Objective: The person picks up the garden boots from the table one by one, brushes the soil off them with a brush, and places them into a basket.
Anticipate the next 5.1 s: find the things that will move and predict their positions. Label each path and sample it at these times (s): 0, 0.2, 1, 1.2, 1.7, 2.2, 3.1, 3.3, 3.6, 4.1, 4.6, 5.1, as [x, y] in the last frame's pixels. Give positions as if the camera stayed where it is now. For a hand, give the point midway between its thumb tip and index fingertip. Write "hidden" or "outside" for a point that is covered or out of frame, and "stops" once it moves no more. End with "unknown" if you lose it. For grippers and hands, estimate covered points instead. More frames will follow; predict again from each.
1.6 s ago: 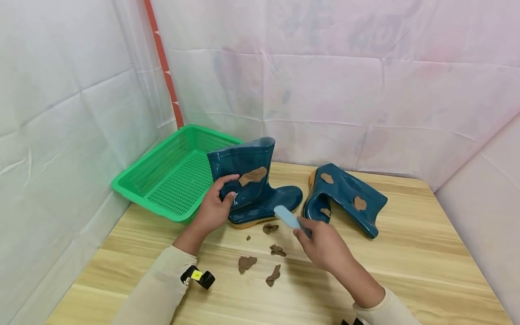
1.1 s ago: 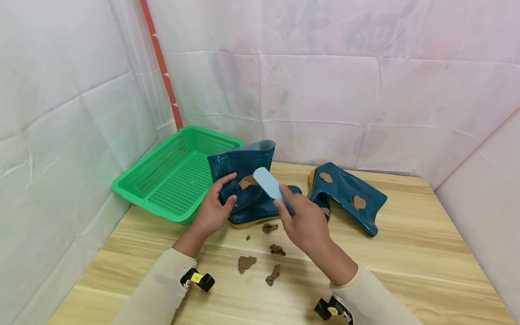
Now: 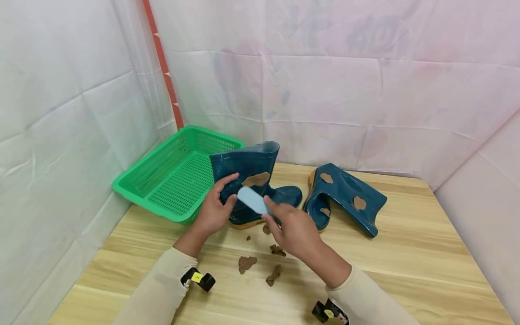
light blue brush: [259, 205] [259, 198] [259, 209] [261, 193] [259, 200] [259, 209] [260, 197] [259, 210] [261, 193] [261, 193] [260, 200] [270, 200]

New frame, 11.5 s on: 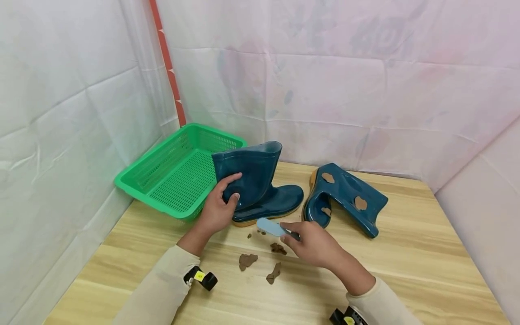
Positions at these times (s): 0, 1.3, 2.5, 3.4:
dark teal rubber boot: [253, 187] [253, 186] [253, 174] [231, 133]
light blue brush: [276, 230] [303, 231] [317, 251] [316, 254]
left hand: [243, 186] [244, 185] [246, 170] [221, 126]
right hand: [284, 231] [314, 236] [327, 258] [326, 261]

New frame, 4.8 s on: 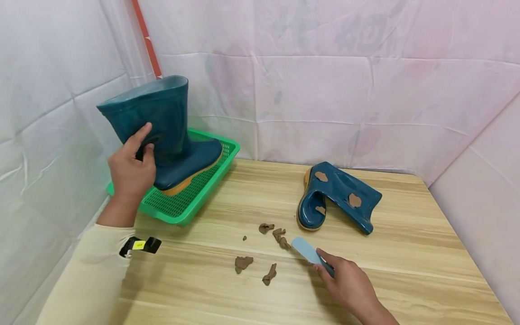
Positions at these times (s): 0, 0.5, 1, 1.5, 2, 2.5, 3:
dark teal rubber boot: [165, 138] [170, 151] [179, 163] [197, 170] [209, 176] stops
left hand: [150, 134] [161, 148] [173, 159] [192, 179] [197, 204] [209, 206] [265, 213]

